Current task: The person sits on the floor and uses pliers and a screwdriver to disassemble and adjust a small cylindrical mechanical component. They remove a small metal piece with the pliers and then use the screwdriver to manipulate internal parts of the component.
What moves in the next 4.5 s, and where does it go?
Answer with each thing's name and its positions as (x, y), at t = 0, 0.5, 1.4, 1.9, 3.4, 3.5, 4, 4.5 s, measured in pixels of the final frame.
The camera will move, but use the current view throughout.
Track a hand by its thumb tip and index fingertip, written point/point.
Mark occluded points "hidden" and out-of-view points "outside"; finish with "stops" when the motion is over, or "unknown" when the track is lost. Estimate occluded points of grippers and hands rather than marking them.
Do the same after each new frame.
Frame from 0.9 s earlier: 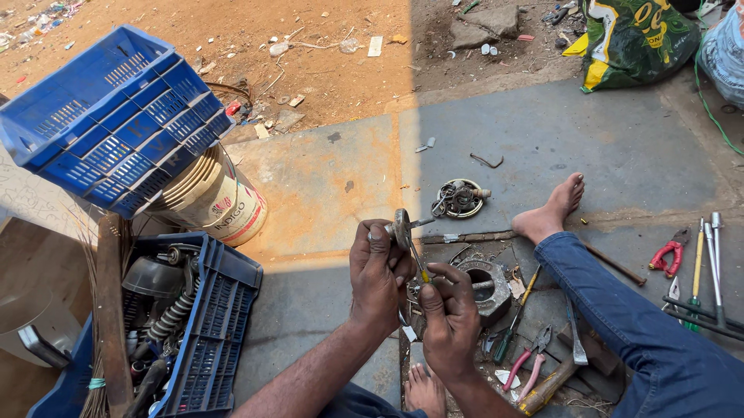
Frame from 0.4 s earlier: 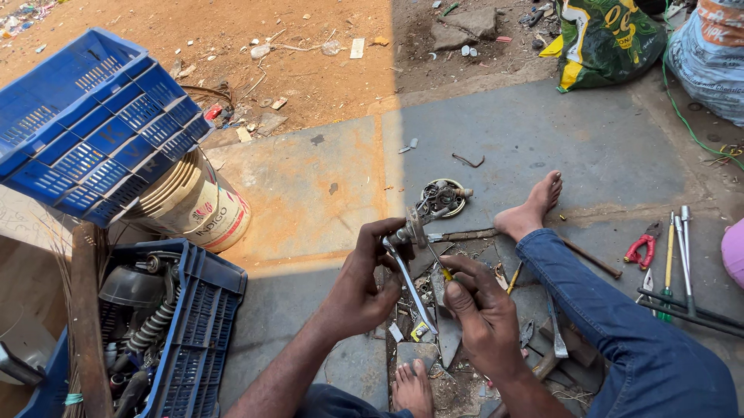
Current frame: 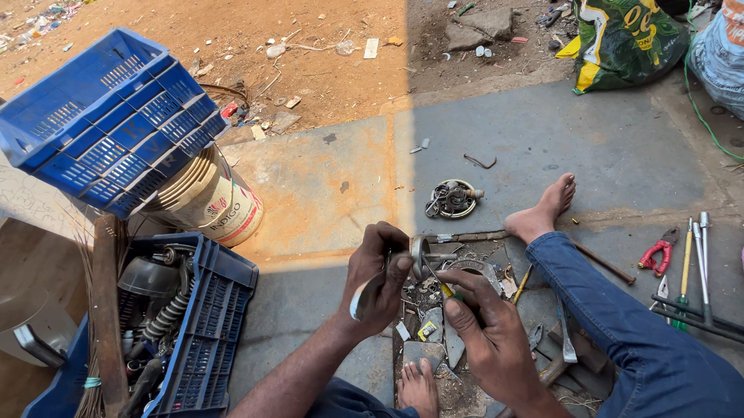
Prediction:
metal lever door handle: (407, 260) (398, 257) (387, 255) (385, 251) (383, 269) (381, 269) (383, 264) (381, 258)
small green and yellow screwdriver: (446, 290) (447, 302) (425, 298) (439, 296) (426, 310) (426, 311) (416, 310) (407, 308)
left hand: (411, 258)/(402, 244) (386, 232)/(411, 249) (367, 227)/(388, 243) (368, 226)/(392, 248) (366, 241)/(381, 257) (367, 242)/(379, 257) (364, 243)/(379, 253) (358, 236)/(375, 249)
right hand: (449, 304)/(441, 278) (450, 318)/(442, 288) (425, 310)/(426, 284) (437, 312)/(429, 277) (429, 319)/(419, 288) (427, 321)/(419, 289) (420, 321)/(411, 289) (409, 320)/(403, 290)

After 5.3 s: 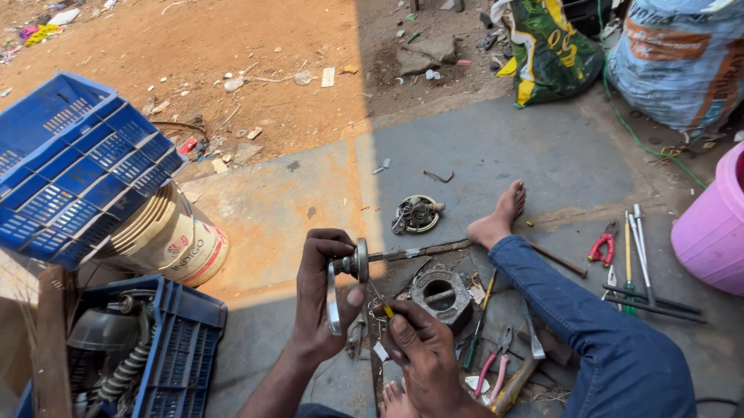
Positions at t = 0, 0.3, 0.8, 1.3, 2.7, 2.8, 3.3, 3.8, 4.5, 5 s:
metal lever door handle: (350, 265) (361, 262) (361, 278) (358, 283) (354, 310) (356, 311) (353, 311) (351, 305) stops
small green and yellow screwdriver: (388, 311) (403, 306) (400, 319) (400, 320) (406, 337) (404, 339) (393, 339) (383, 340) stops
left hand: (358, 287)/(345, 254) (312, 267)/(362, 252) (364, 269)/(373, 259) (389, 282)/(375, 273) (348, 282)/(358, 286) (352, 282)/(359, 287) (352, 267)/(359, 286) (348, 266)/(357, 282) (338, 266)/(358, 278) (343, 269)/(361, 278)
right hand: (399, 320)/(380, 311) (412, 312)/(395, 305) (409, 326)/(396, 314) (406, 326)/(397, 324) (407, 356)/(391, 317) (408, 361)/(388, 321) (393, 354)/(384, 320) (386, 352)/(383, 325) (384, 350)/(378, 321) (379, 352)/(368, 320)

